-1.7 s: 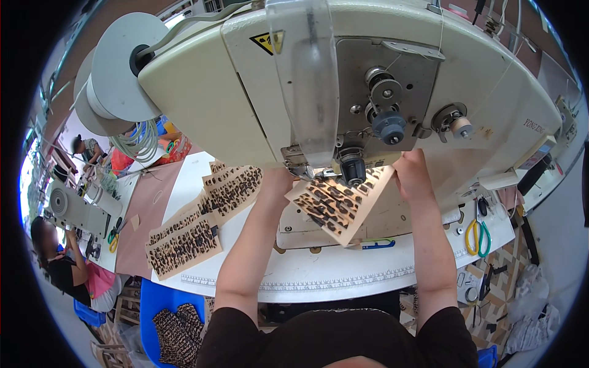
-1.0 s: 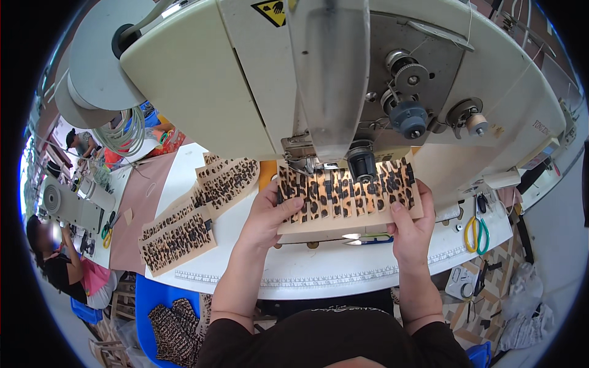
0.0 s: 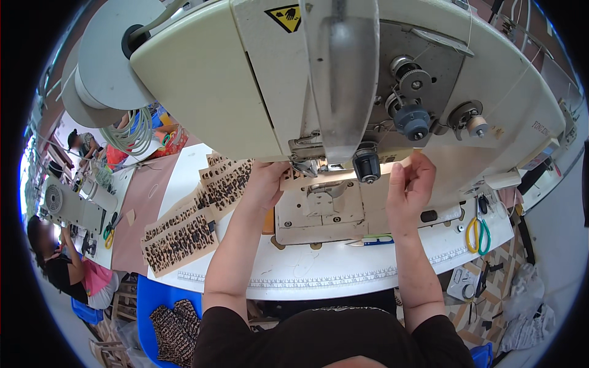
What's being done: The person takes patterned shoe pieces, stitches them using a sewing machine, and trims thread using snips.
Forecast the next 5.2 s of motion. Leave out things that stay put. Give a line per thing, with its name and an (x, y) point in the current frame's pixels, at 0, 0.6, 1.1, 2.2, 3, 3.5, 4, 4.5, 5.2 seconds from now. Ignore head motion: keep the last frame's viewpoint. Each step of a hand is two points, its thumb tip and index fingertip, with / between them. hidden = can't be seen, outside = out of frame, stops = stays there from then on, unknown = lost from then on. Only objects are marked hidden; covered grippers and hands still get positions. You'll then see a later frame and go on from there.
leopard-print shoe piece: (337, 173) (283, 178) (294, 186) (282, 185) (289, 191) (334, 210) (357, 199) (356, 193) (348, 173)
left hand: (290, 159)/(294, 147) (289, 182)/(289, 169) (270, 175)/(288, 171) (296, 194)/(284, 178) (312, 234)/(310, 210) (282, 184)/(289, 167) (303, 203)/(305, 180) (310, 199)/(308, 175) (301, 160)/(305, 154)
right hand: (396, 168)/(411, 155) (363, 186)/(368, 171) (339, 190)/(341, 185) (349, 192)/(344, 180) (326, 204)/(323, 195) (360, 181)/(366, 173) (415, 172)/(412, 150) (408, 165)/(402, 153) (402, 123)/(400, 117)

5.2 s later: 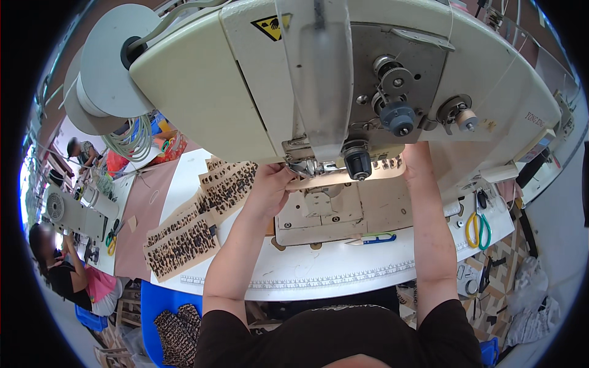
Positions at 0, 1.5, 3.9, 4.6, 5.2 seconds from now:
leopard-print shoe piece: (344, 175) (280, 174) (321, 212) (348, 198) (346, 197)
left hand: (298, 164)/(301, 158) (250, 159)/(276, 160) (270, 183)/(270, 167) (314, 205)/(300, 176) (312, 198)/(300, 174)
right hand: (396, 125)/(393, 119) (334, 205)/(330, 183) (359, 171)/(359, 166) (370, 213)/(354, 196) (375, 214)/(358, 197)

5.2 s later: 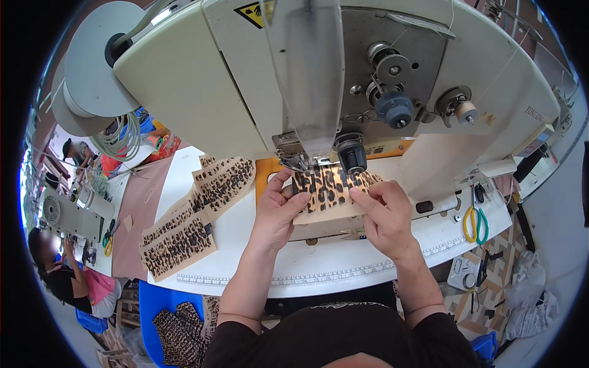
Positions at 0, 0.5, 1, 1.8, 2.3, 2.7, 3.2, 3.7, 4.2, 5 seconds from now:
leopard-print shoe piece: (342, 191) (338, 177) (330, 168) (277, 164) (259, 193) (262, 194) (255, 177) (239, 173) (317, 205) (342, 193)
left hand: (307, 193)/(295, 169) (302, 179)/(295, 164) (290, 151)/(295, 150) (251, 145)/(279, 152) (291, 223)/(288, 197) (300, 219)/(292, 197) (296, 190)/(291, 175) (296, 181)/(289, 170) (276, 189)/(279, 181) (310, 195)/(300, 169)
right hand: (373, 208)/(355, 191) (365, 180)/(362, 173) (355, 176)/(355, 165) (336, 187)/(321, 172) (313, 202)/(313, 186) (315, 205)/(314, 197) (318, 202)/(316, 197) (348, 174)/(357, 163) (351, 182)/(363, 164) (344, 227)/(349, 189)

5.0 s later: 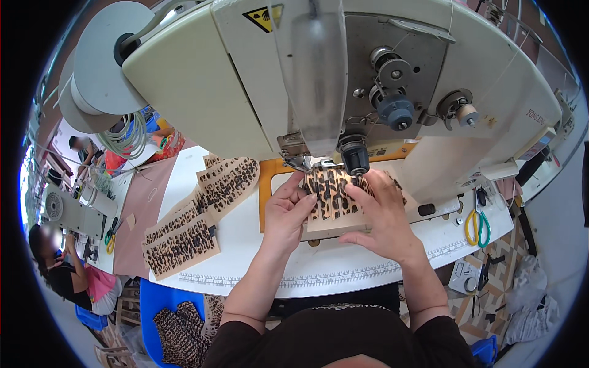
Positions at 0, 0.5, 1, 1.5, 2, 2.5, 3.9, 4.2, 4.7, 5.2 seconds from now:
leopard-print shoe piece: (346, 195) (340, 186) (334, 174) (333, 169) (277, 163) (272, 164) (245, 172) (236, 168) (226, 165) (223, 177)
left hand: (314, 197)/(304, 170) (310, 196)/(304, 173) (303, 177)/(300, 167) (298, 155)/(303, 153) (290, 163)/(299, 168) (264, 156)/(279, 163) (290, 173)/(289, 166) (286, 164)/(287, 158) (264, 164)/(274, 168) (211, 214)/(206, 211)
right hand: (347, 229)/(353, 191) (366, 200)/(357, 184) (367, 176)/(363, 164) (362, 180)/(356, 166) (338, 190)/(325, 172) (352, 177)/(347, 162) (318, 210)/(318, 204) (318, 214)/(316, 209) (310, 225)/(309, 221) (278, 241)/(275, 236)

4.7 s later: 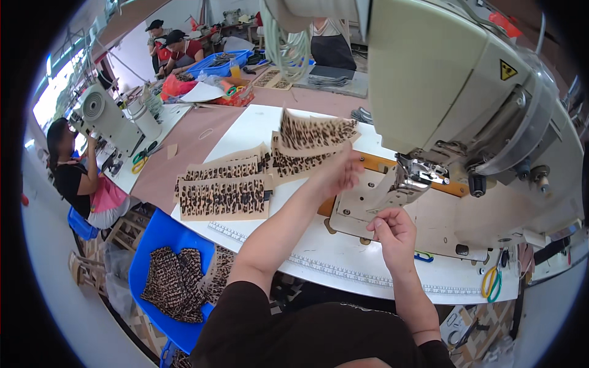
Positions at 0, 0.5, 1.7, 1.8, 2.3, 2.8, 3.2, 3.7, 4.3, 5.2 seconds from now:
leopard-print shoe piece: (315, 133) (308, 143) stops
leopard-print shoe piece: (224, 198) (224, 198) (225, 201) (223, 201) (324, 230) (366, 213) (366, 204) (367, 202) (378, 193) (389, 181)
left hand: (350, 148)/(357, 155) (271, 173)/(265, 168) (263, 184)/(259, 177) (260, 180)/(257, 176) (357, 210)/(354, 189) (392, 185)/(387, 178) (394, 179)/(392, 169) (395, 180)/(394, 159) (372, 226)/(383, 214) (368, 205)/(376, 201)
right hand: (379, 221)/(379, 216) (335, 224)/(334, 218) (304, 207)/(301, 191) (308, 211)/(305, 195) (363, 210)/(358, 202) (429, 186)/(436, 184) (426, 197)/(430, 191) (389, 219)/(392, 208) (391, 214)/(392, 208) (456, 183)/(460, 179)

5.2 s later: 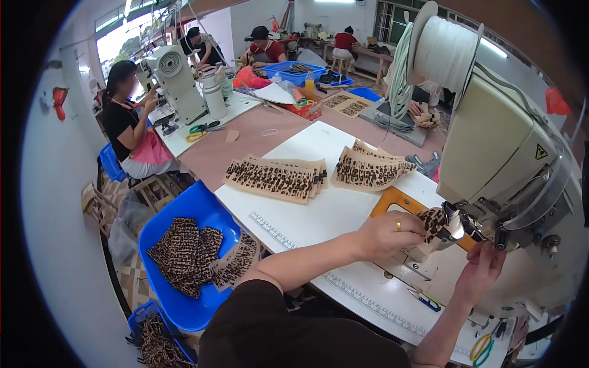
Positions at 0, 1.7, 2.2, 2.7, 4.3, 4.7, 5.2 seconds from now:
leopard-print shoe piece: (434, 225) (363, 262) stops
blue and green thread snips: (424, 299) (425, 296) (480, 278) hidden (475, 258) (479, 262) (475, 275)
right hand: (488, 243)/(492, 241) (419, 299)/(420, 294) (471, 271)/(472, 240) (423, 296)/(420, 291) (461, 252)/(475, 236) (462, 263)/(470, 254) (457, 277)/(471, 266)

